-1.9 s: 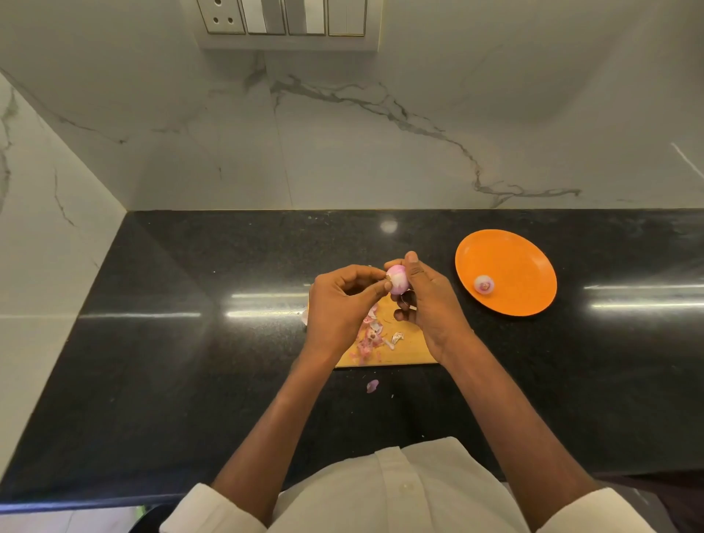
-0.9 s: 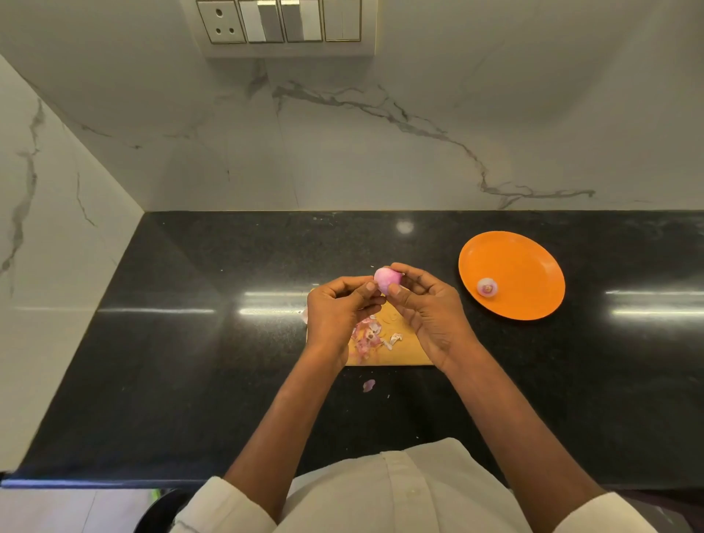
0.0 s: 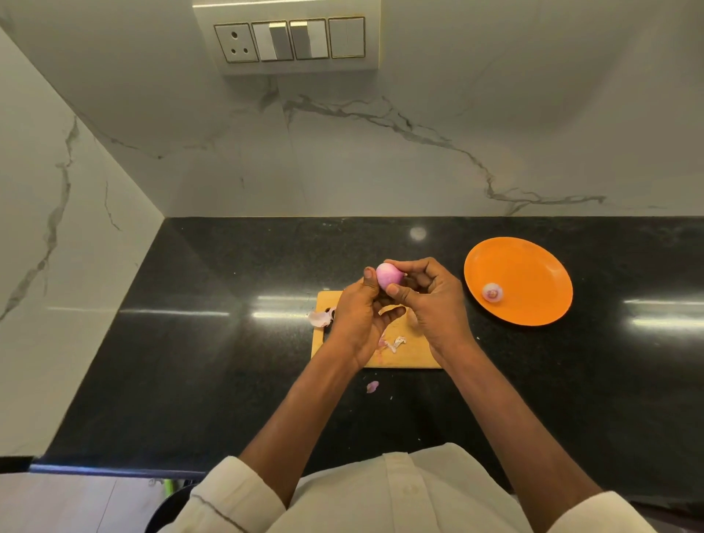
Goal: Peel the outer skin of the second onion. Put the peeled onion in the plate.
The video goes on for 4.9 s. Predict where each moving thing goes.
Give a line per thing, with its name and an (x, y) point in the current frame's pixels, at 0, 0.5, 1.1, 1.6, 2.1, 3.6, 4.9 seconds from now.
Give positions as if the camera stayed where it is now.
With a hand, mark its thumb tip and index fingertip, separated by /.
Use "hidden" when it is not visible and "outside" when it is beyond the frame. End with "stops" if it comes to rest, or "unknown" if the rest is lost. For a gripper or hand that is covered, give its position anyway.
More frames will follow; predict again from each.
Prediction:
small pale pink onion: (389, 275) (391, 273) (390, 280) (391, 272) (383, 278) (442, 339) (515, 280)
left hand: (368, 269)/(392, 277) (359, 265)/(375, 272) (376, 283)/(376, 276) (370, 281)/(373, 271) (375, 282)/(373, 284) (369, 347)/(377, 330) (405, 308)/(407, 306)
right hand: (390, 289)/(396, 267) (397, 277)/(404, 265) (389, 294)/(394, 264) (392, 284)/(398, 260) (393, 272)/(380, 267) (451, 334)/(458, 326) (515, 282)/(522, 270)

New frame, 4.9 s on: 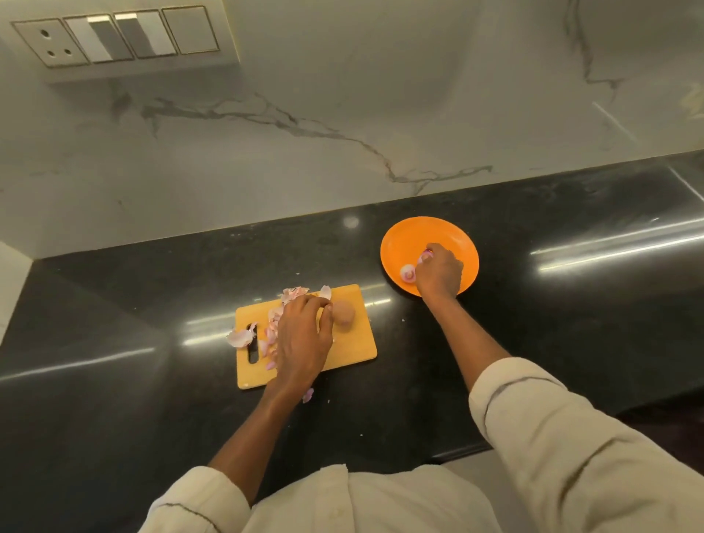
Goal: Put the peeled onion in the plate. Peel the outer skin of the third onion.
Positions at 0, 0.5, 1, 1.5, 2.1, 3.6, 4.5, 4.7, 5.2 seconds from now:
small reddish purple onion: (343, 312) (343, 312) (343, 312) (343, 312) (343, 312) hidden (302, 295) (293, 285) (293, 277)
pile of pink onion peels: (279, 321) (279, 321) (269, 339) (257, 364) (253, 372) (260, 398) stops
left hand: (325, 308)/(328, 306) (277, 333)/(257, 319) (287, 370)/(254, 322) (260, 369)/(258, 346) (272, 384)/(237, 348) (300, 359)/(298, 335) (282, 295)/(284, 289) (285, 292)/(282, 274) (278, 287)/(275, 275)
right hand: (426, 260)/(431, 247) (361, 274)/(356, 259) (294, 328)/(288, 305) (280, 355)/(271, 340) (284, 345)/(278, 318) (335, 331)/(330, 303) (296, 313)/(291, 278) (293, 297)/(288, 268) (292, 292)/(291, 262)

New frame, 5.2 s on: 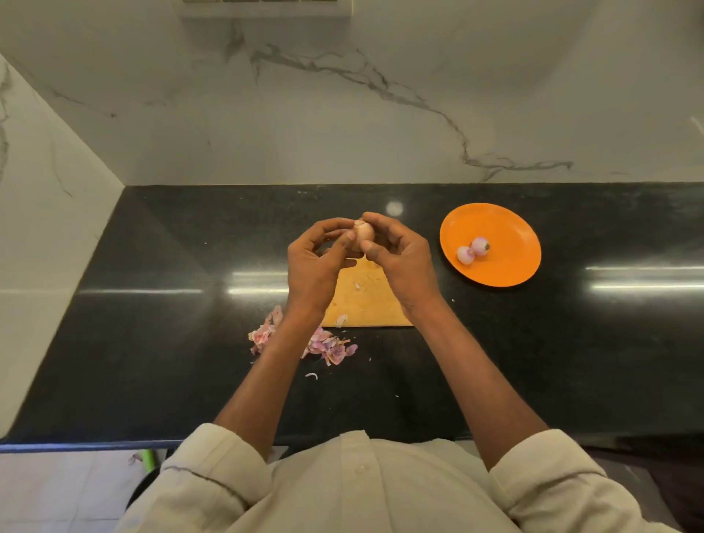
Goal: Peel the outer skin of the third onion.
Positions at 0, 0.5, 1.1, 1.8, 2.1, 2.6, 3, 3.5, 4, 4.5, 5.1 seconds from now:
small reddish purple onion: (363, 233) (359, 242) (351, 243) (357, 241) (359, 243) (358, 235) (358, 230) (358, 234) (360, 239) (364, 227) (368, 233)
left hand: (352, 237)/(350, 227) (346, 242)/(342, 237) (344, 244)/(342, 232) (353, 237)/(343, 238) (345, 238)/(347, 238) (332, 226)/(343, 232) (350, 233)/(345, 229) (358, 238)/(350, 235) (356, 240)/(352, 240) (334, 229)/(344, 233) (345, 237)/(344, 235)
right hand: (364, 244)/(367, 217) (360, 257)/(364, 223) (358, 252)/(363, 226) (358, 253)/(361, 224) (363, 250)/(364, 225) (364, 241)/(366, 218) (359, 238)/(359, 213) (360, 242)/(359, 219) (363, 245)/(360, 224) (374, 229)/(370, 211) (385, 227)/(369, 214)

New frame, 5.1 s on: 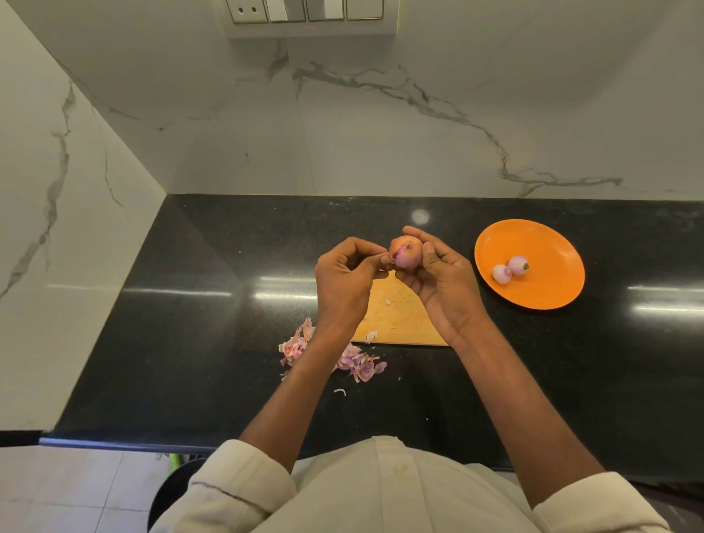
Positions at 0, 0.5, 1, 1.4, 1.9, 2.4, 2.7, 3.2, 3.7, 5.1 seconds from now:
small reddish purple onion: (406, 253) (406, 254) (402, 255) (399, 258) (413, 265) (401, 260) (398, 256) (404, 254) (409, 253) (379, 256)
left hand: (381, 256)/(381, 254) (393, 256)/(387, 246) (386, 250)/(382, 241) (400, 263)/(397, 241) (399, 267)/(399, 258) (401, 254)/(396, 260) (391, 254)/(394, 261) (381, 254)/(385, 258) (363, 250)/(378, 261) (380, 254)/(378, 244)
right hand: (423, 247)/(407, 233) (421, 242)/(404, 234) (414, 244)/(404, 233) (413, 245)/(404, 240) (421, 236)/(409, 252) (409, 246)/(394, 243) (403, 250)/(394, 238) (413, 244)/(396, 234) (426, 240)/(404, 234) (402, 252)/(395, 241)

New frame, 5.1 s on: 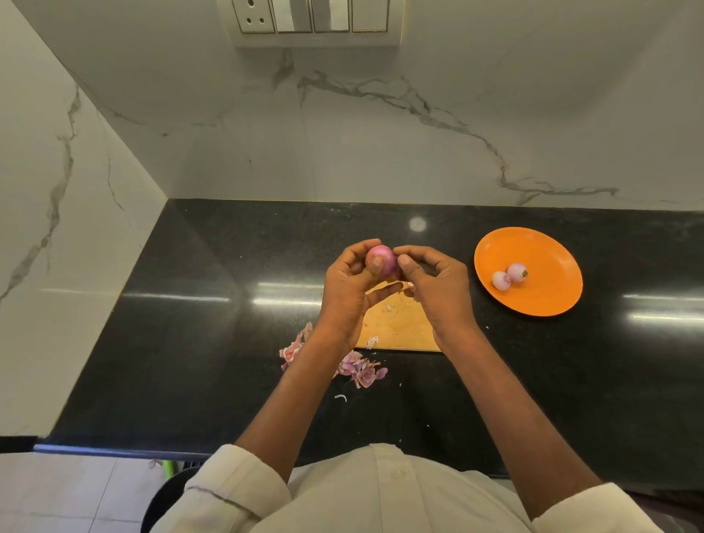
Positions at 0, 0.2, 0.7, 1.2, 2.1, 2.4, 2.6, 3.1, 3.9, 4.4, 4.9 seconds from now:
small reddish purple onion: (382, 262) (387, 260) (394, 255) (386, 262) (393, 266) (394, 265) (396, 264) (393, 262) (394, 261) (395, 258) (400, 261)
left hand: (383, 260)/(381, 249) (381, 253)/(378, 254) (376, 255)/(378, 247) (373, 269)/(374, 258) (372, 268)/(386, 260) (377, 265)/(382, 257) (376, 272)/(383, 264) (377, 262)/(375, 261) (383, 262)/(381, 251) (379, 257)/(378, 250) (385, 266)/(384, 256)
right hand: (404, 257)/(398, 247) (400, 256)/(398, 243) (398, 256)/(397, 243) (388, 265)/(392, 250) (403, 257)/(387, 256) (404, 262)/(395, 252) (406, 256)/(393, 252) (401, 264)/(405, 252) (390, 273)/(398, 243) (394, 273)/(401, 241) (398, 275)/(405, 240)

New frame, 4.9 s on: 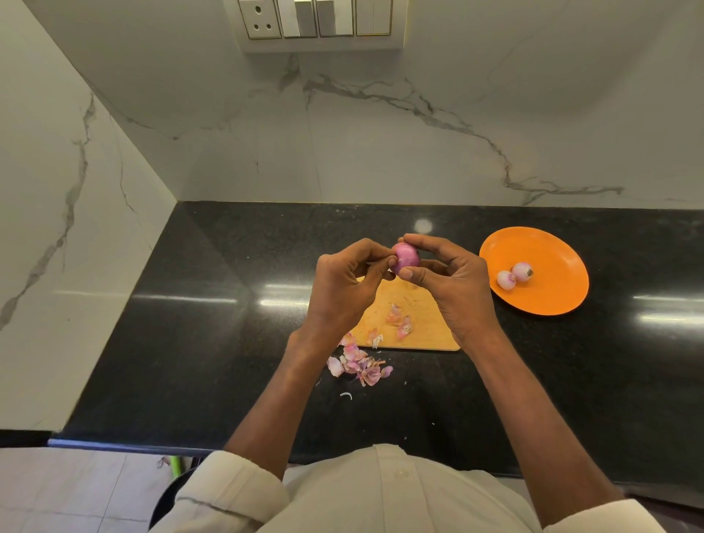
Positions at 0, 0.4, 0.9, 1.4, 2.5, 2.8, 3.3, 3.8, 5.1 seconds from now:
left hand: (390, 263)/(388, 253) (388, 251)/(387, 247) (387, 252)/(386, 245) (389, 252)/(388, 245) (388, 251)/(389, 250) (382, 256)/(384, 256) (382, 263)/(384, 261) (383, 270)/(386, 268) (393, 246)/(387, 244)
right hand: (402, 272)/(409, 238) (401, 269)/(407, 235) (409, 259)/(410, 231) (427, 245)/(413, 231) (426, 251)/(417, 232) (430, 248)/(413, 239) (416, 255)/(404, 242) (414, 263)/(400, 262) (414, 245)/(413, 230)

